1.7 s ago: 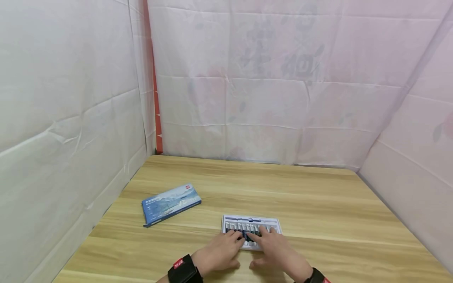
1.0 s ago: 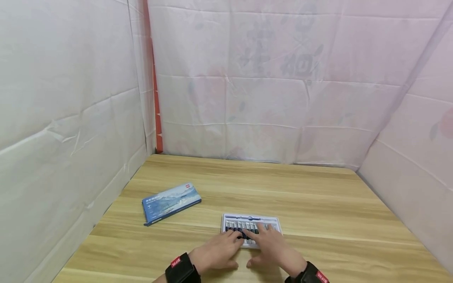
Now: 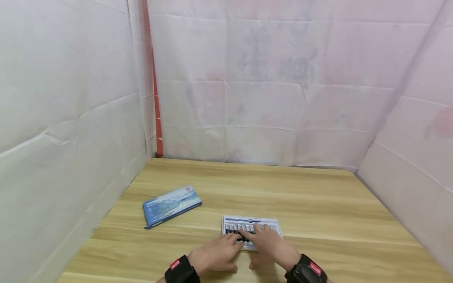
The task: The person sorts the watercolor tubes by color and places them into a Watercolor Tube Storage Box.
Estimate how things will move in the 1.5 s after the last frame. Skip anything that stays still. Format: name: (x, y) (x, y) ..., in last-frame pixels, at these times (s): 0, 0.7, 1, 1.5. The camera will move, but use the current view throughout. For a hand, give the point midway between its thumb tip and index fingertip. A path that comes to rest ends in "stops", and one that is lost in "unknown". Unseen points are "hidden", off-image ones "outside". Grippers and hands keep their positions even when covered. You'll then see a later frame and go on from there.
right hand: (253, 252) (263, 256) (263, 258) unknown

